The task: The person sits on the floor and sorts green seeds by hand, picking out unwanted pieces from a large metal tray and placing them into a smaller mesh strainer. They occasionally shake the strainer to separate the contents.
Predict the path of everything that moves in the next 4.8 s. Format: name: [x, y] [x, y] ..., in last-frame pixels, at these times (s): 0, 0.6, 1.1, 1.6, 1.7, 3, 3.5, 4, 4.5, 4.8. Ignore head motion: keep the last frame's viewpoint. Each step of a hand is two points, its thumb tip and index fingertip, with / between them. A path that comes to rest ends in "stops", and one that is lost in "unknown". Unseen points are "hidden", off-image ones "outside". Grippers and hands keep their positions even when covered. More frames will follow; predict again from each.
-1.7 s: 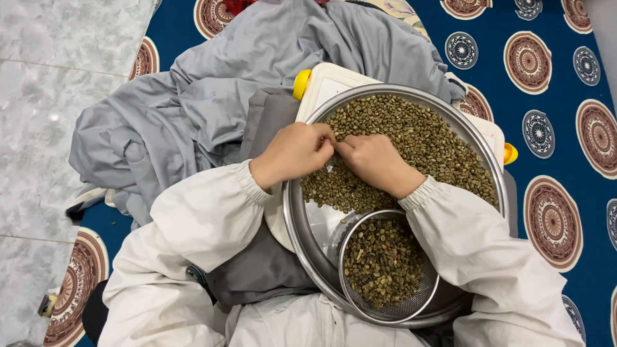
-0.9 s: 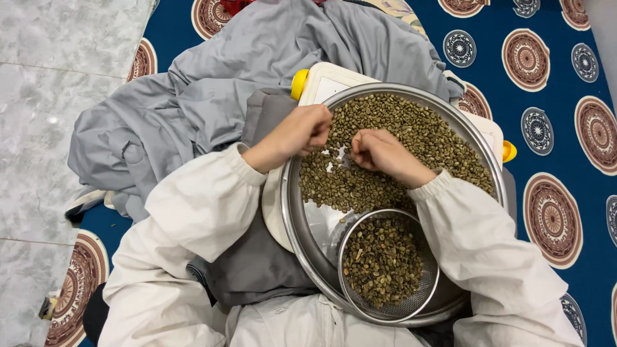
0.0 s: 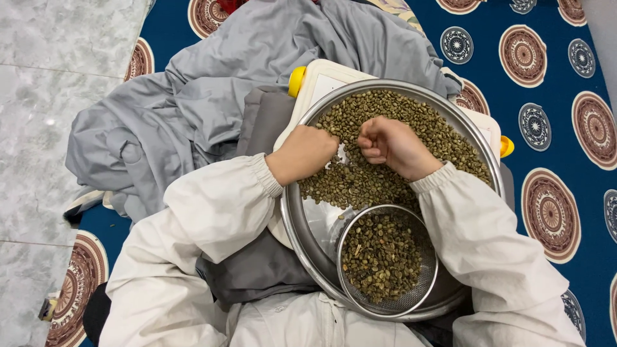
left hand: [325, 144]/[326, 143] [319, 124]/[324, 132] [319, 152]/[318, 155] [336, 152]/[331, 146] [335, 129]/[334, 137] [356, 139]/[346, 148] [339, 174]/[337, 172] [344, 174]/[338, 174] [343, 144]/[344, 157] [355, 163]/[344, 182]
right hand: [368, 126]/[371, 134] [361, 140]/[351, 145] [340, 152]/[347, 151] [354, 160]/[344, 154] [351, 161]/[345, 155] [356, 191]/[356, 179] [373, 169]/[370, 160] [361, 191]/[364, 184] [375, 170]/[364, 175] [359, 182]/[355, 179]

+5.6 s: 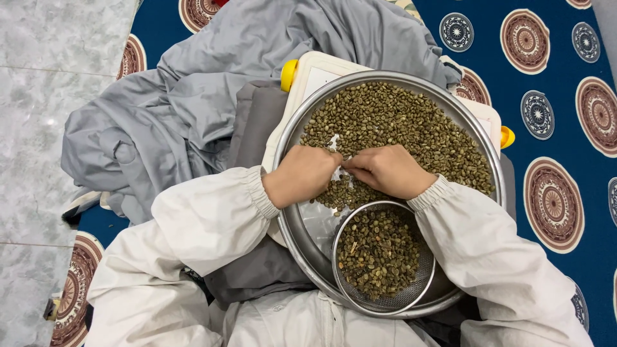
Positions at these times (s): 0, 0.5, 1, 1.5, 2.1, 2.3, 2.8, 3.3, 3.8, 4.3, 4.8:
left hand: [324, 167]/[328, 165] [338, 169]/[335, 167] [332, 160]/[331, 163] [333, 159]/[330, 158] [331, 163]/[326, 161] [327, 161]/[328, 158] [340, 169]/[333, 163] [343, 158]/[339, 162] [319, 123]/[310, 129] [337, 163]/[338, 169] [341, 170]/[341, 158]
right hand: [355, 171]/[351, 169] [372, 165]/[359, 168] [355, 176]/[353, 172] [363, 162]/[355, 157] [368, 143]/[361, 143] [383, 137]/[371, 138] [357, 157]/[355, 153] [360, 156]/[360, 151] [351, 157]/[347, 152] [377, 132]/[370, 134] [406, 162]/[381, 150]

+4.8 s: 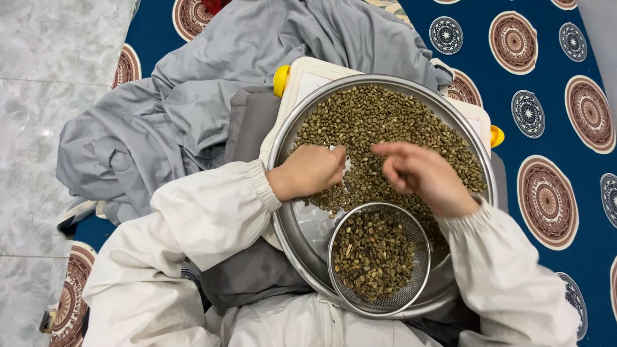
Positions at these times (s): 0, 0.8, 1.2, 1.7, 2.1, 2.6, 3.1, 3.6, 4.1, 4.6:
left hand: [335, 170]/[336, 158] [392, 259]/[401, 264] [393, 128]/[396, 129] [396, 121]/[399, 123] [403, 124]/[407, 121] [419, 135]/[419, 136] [391, 110]/[401, 118] [400, 153]/[405, 154] [405, 107]/[398, 114] [401, 136]/[397, 142]
right hand: [399, 161]/[374, 149] [449, 151]/[445, 140] [412, 149]/[411, 135] [431, 134]/[423, 130] [442, 130]/[412, 120] [445, 126]/[422, 116] [418, 153]/[416, 148] [418, 158]/[416, 153] [434, 146]/[428, 143] [428, 140]/[423, 136]

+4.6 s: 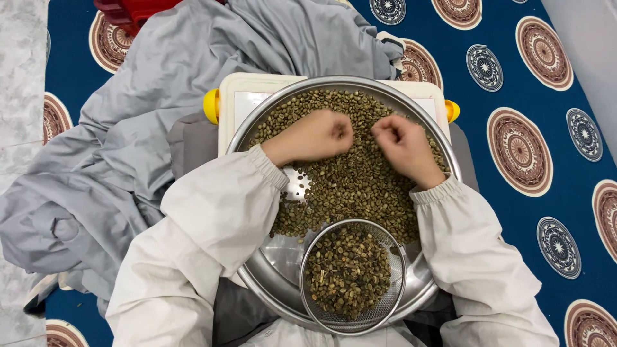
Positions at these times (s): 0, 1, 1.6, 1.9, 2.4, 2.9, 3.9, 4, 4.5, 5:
left hand: [348, 138]/[347, 145] [333, 155]/[336, 153] [332, 171]/[331, 170] [320, 139]/[325, 126] [328, 166]/[328, 163] [330, 154]/[333, 149] [330, 167]/[334, 163] [332, 165]/[334, 158] [316, 130]/[319, 133] [330, 166]/[332, 173]
right hand: [379, 134]/[374, 131] [360, 158]/[356, 153] [344, 186]/[340, 173] [374, 145]/[370, 134] [350, 170]/[346, 162] [349, 161]/[347, 153] [348, 173]/[350, 172] [349, 170]/[351, 167] [389, 142]/[376, 139] [349, 177]/[341, 169]

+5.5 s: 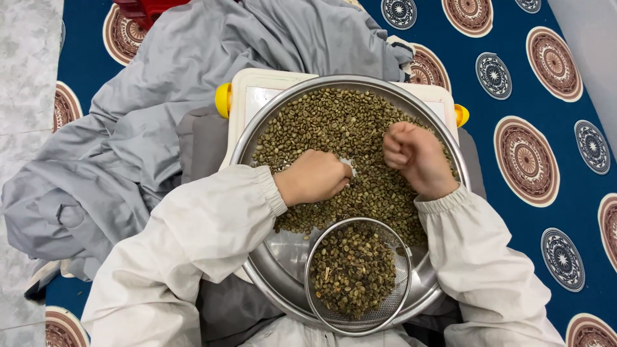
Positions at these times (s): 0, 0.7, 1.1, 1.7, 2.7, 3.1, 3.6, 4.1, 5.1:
left hand: [342, 178]/[341, 177] [341, 154]/[343, 169] [336, 173]/[337, 174] [336, 162]/[335, 160] [334, 157]/[339, 155] [330, 165]/[330, 156] [340, 171]/[343, 172] [332, 149]/[333, 157] [340, 135]/[346, 138]
right hand: [398, 135]/[396, 136] [357, 177]/[353, 173] [377, 165]/[366, 161] [364, 167]/[360, 161] [370, 148]/[365, 149] [358, 163]/[352, 161] [381, 152]/[370, 154] [361, 174]/[359, 169] [367, 171]/[364, 168]

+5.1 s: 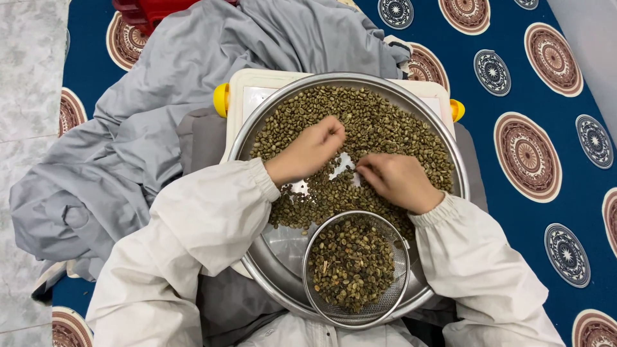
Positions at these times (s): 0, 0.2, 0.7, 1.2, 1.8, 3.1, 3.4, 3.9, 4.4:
left hand: [337, 135]/[343, 137] [332, 145]/[330, 157] [342, 167]/[344, 165] [345, 159]/[344, 150] [333, 165]/[334, 157] [339, 166]/[339, 164] [344, 156]/[345, 161] [339, 157]/[339, 168] [335, 166]/[333, 167]
right hand: [365, 170]/[361, 167] [385, 151]/[379, 156] [360, 171]/[355, 167] [381, 158]/[372, 161] [359, 171]/[355, 167] [355, 178]/[351, 172] [372, 161]/[364, 162] [352, 175]/[350, 170] [376, 167]/[362, 165]

